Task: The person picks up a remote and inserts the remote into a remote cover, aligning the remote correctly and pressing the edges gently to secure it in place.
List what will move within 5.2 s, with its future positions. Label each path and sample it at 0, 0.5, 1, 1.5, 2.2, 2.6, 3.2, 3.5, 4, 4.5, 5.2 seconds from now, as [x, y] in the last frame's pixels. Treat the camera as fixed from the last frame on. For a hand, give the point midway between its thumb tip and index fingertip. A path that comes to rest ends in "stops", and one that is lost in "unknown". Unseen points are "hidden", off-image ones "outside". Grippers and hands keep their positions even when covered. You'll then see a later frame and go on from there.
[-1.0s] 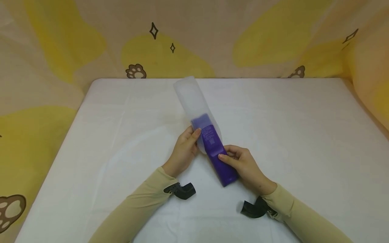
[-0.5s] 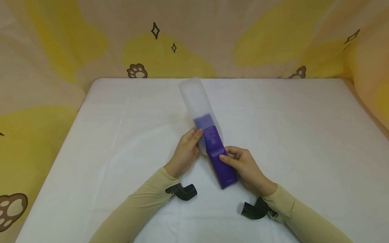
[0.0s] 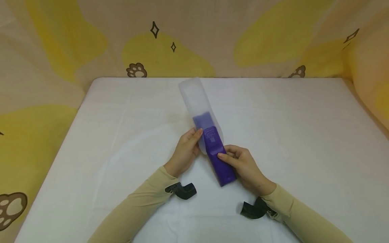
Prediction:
purple remote control: [214, 148] [208, 145] [205, 143] stops
translucent silicone remote cover: [201, 115] [194, 112] [191, 110] [193, 111] [194, 111] [195, 113] [196, 114] [198, 116] stops
left hand: [203, 129] [195, 127] [191, 125] [193, 124] [196, 124] [196, 124] [198, 126] [199, 127] [200, 128] [200, 129] [197, 130]

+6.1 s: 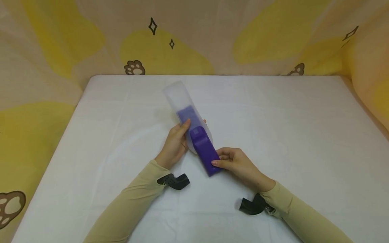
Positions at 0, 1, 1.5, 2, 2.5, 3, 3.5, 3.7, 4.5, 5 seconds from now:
left hand: [191, 119] [194, 121] [196, 123] [197, 124] [197, 124] [198, 124] [196, 123] stops

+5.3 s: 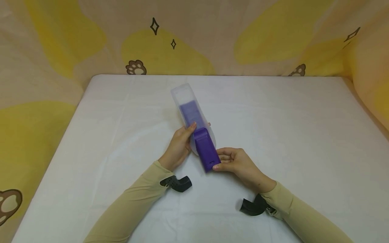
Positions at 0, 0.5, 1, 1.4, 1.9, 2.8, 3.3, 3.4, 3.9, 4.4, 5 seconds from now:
left hand: [197, 123] [198, 123] [198, 124] [199, 124] [200, 124] [201, 126] stops

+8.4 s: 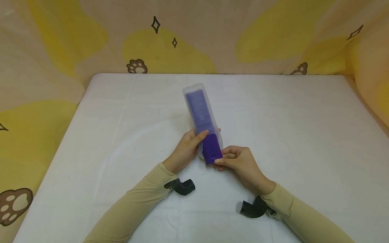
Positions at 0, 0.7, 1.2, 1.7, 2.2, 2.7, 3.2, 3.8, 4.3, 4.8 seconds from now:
right hand: [215, 160] [215, 158] [215, 159] [214, 158] [215, 158] [215, 158] [214, 157] [214, 156] [214, 155] [219, 148]

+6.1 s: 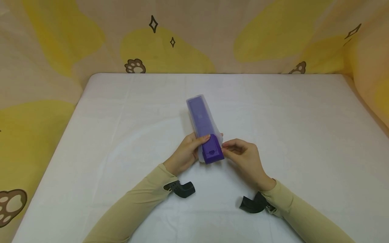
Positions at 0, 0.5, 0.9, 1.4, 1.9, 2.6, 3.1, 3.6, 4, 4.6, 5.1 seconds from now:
purple remote control: [205, 130] [204, 129] [202, 128] [197, 125] [200, 127] [203, 130] [203, 127] [202, 122] stops
translucent silicone remote cover: [205, 129] [204, 129] [202, 127] [197, 125] [200, 127] [203, 131] [203, 129] [202, 125] stops
left hand: [209, 133] [209, 133] [207, 132] [201, 127] [204, 128] [208, 133] stops
right hand: [220, 150] [220, 149] [221, 149] [218, 151] [216, 154] [218, 155] [217, 161] [217, 160] stops

